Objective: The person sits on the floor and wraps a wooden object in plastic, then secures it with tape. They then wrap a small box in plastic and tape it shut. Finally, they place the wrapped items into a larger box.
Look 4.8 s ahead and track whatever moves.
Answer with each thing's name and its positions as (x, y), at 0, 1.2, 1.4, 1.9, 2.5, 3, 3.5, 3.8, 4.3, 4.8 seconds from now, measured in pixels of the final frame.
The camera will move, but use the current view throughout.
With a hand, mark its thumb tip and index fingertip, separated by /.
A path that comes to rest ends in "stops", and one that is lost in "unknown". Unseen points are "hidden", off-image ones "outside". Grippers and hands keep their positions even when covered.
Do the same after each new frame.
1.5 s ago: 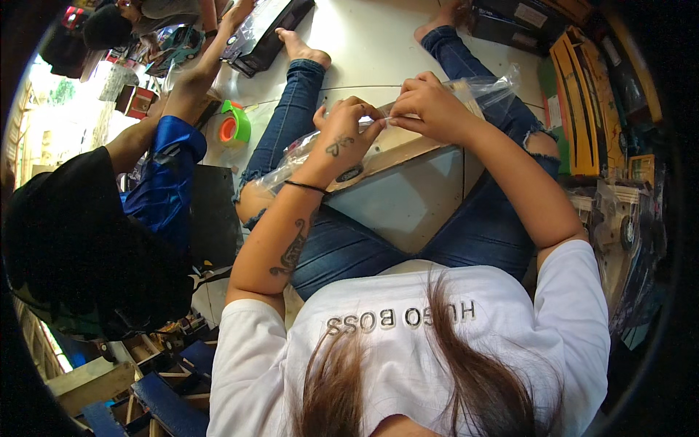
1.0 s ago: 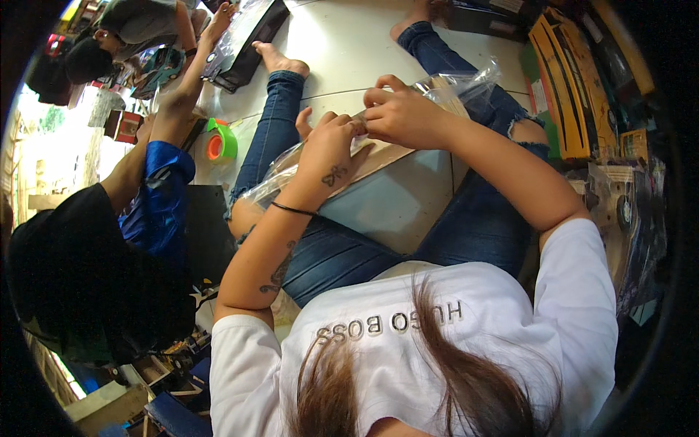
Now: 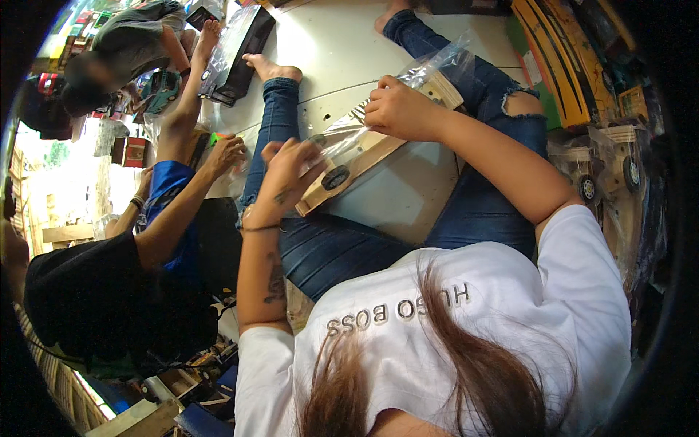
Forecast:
wooden toy vehicle in clear plastic wrap: (371, 144) (368, 140) (367, 138) stops
green and orange tape dispenser: hidden hidden hidden hidden (371, 77) (358, 65) (425, 159) (375, 73) (358, 75) (386, 98)
left hand: (321, 163)/(316, 160) (372, 125)/(360, 122) (367, 123)/(358, 128) (366, 119)/(358, 127) (369, 116)/(364, 124) stops
right hand: (369, 130)/(378, 128) (371, 122)/(375, 117) (453, 78)/(455, 61) (505, 98)/(506, 99) (357, 64)/(350, 49) (334, 63)/(340, 59) (417, 133)/(404, 104) (362, 57)/(359, 44) (334, 70)/(345, 67) (372, 85)/(372, 67)

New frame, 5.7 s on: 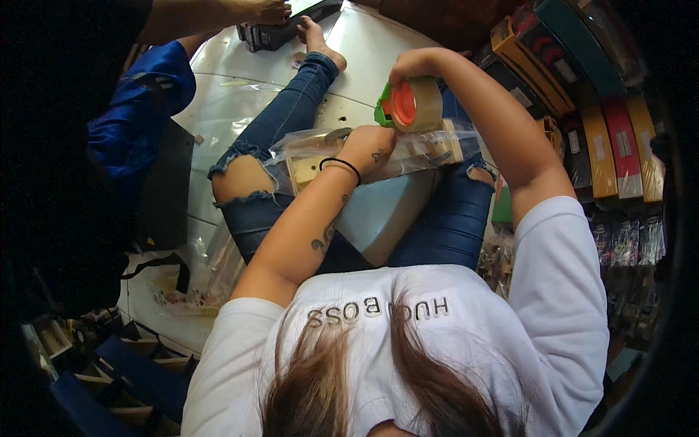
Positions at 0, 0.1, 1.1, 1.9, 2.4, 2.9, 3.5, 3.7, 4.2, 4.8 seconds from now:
green and orange tape dispenser: (408, 104) (410, 106) (439, 159) (438, 110) (408, 98) (408, 100) (409, 106) (420, 133) (466, 138) (412, 104)
right hand: (392, 89)/(395, 90) (396, 91)/(399, 89) (441, 151)/(437, 131) (447, 92)/(438, 86) (392, 83)/(395, 85) (397, 86)/(398, 88) (394, 91)/(400, 92) (421, 122)/(423, 108) (489, 130)/(478, 126) (406, 84)/(407, 82)

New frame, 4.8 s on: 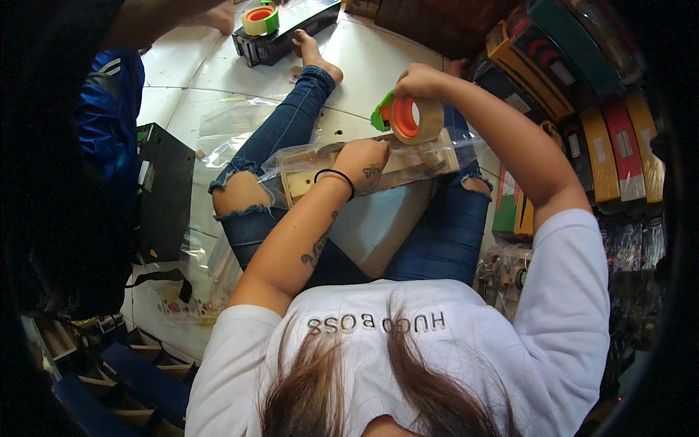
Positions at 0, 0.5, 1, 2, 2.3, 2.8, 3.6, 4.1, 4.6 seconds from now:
green and orange tape dispenser: (407, 116) (410, 114) (404, 108) (463, 204) (467, 181) (475, 171) (488, 172) (521, 189) (501, 222)
left hand: (388, 152)/(376, 159) (389, 156)/(380, 161) (388, 156)/(380, 160) (387, 151)/(378, 153) (391, 146)/(382, 137) (440, 132)/(431, 121) (384, 100)/(379, 89) (399, 179)/(398, 148) (478, 202)/(478, 179)
right hand: (401, 96)/(402, 94) (395, 101)/(396, 102) (393, 96)/(395, 97) (483, 208)/(474, 186) (496, 183)/(482, 177) (503, 169)/(484, 164) (517, 166)/(501, 157) (531, 199)/(523, 190) (511, 244)/(505, 229)

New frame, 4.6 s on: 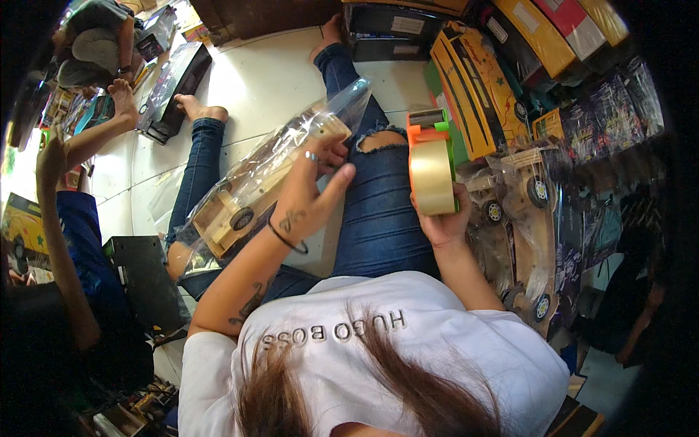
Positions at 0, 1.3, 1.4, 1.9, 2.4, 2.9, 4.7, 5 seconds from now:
green and orange tape dispenser: (431, 164) (408, 188) (412, 186) (349, 199) (353, 188) (432, 133) (399, 145) (399, 145)
strip of clear tape: hidden (310, 189) (314, 194) (293, 186) (82, 265) hidden hidden hidden
left hand: (350, 172)/(346, 144) (228, 164)/(299, 171) (239, 165)/(299, 173) (294, 194)/(291, 171) (114, 230)/(100, 205) (172, 243)/(195, 235) (181, 306)/(157, 297) (199, 248)/(190, 234)
right hand: (457, 182)/(441, 169) (453, 229)/(412, 195) (455, 228)/(415, 194) (387, 231)/(340, 206) (363, 185)/(354, 174) (438, 130)/(433, 128) (364, 134)/(346, 102) (378, 96)/(375, 86)

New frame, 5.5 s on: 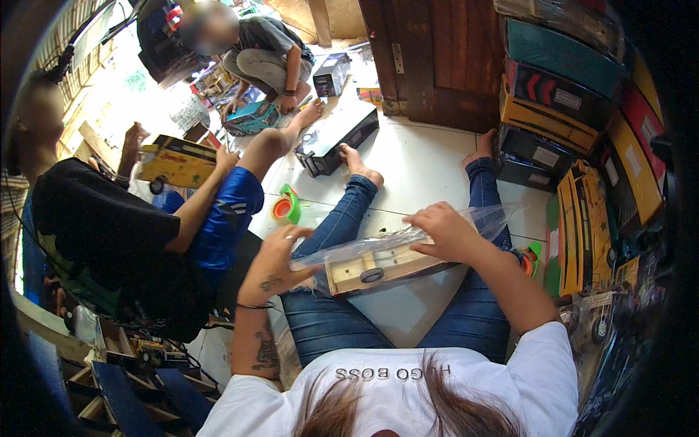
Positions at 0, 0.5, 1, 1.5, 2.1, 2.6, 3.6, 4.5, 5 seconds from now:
wooden toy vehicle in clear plastic wrap: (393, 260) (396, 254) (395, 256) (400, 253) (397, 258) (398, 254) (404, 252) (399, 259) (407, 253)
left hand: (316, 265)/(313, 235) (398, 236)/(394, 236) (398, 244)/(394, 242) (397, 241)/(396, 241) (284, 275)/(281, 272) (399, 247)/(399, 238) (397, 242)/(397, 242) (320, 233)/(311, 214) (410, 230)/(409, 229)
right hand: (415, 247)/(408, 227) (408, 239)/(407, 229) (408, 241)/(408, 236) (514, 190)/(516, 172) (407, 242)/(411, 241) (410, 242)/(412, 238) (499, 205)/(501, 206) (417, 238)/(419, 235) (418, 232)/(415, 221)

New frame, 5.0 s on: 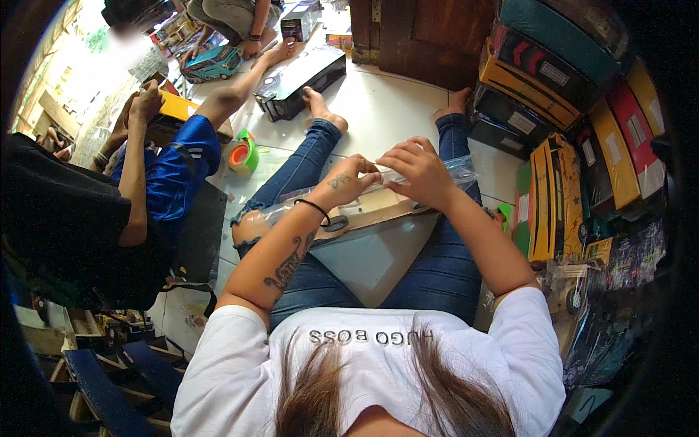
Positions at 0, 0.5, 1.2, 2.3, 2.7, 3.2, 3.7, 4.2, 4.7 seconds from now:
left hand: (378, 177)/(376, 176) (375, 187)/(373, 187) (299, 215)/(297, 208) (377, 192)/(372, 187) (375, 191)/(372, 190) (307, 218)/(301, 207) (348, 194)/(348, 174) (368, 187)/(365, 186) (371, 195)/(370, 191)
right hand: (387, 179)/(384, 167) (405, 184)/(408, 181) (389, 189)/(393, 187) (383, 189)/(381, 183) (484, 161)/(481, 155) (384, 191)/(387, 187) (383, 191)/(383, 187) (383, 188)/(381, 176) (376, 195)/(374, 188)

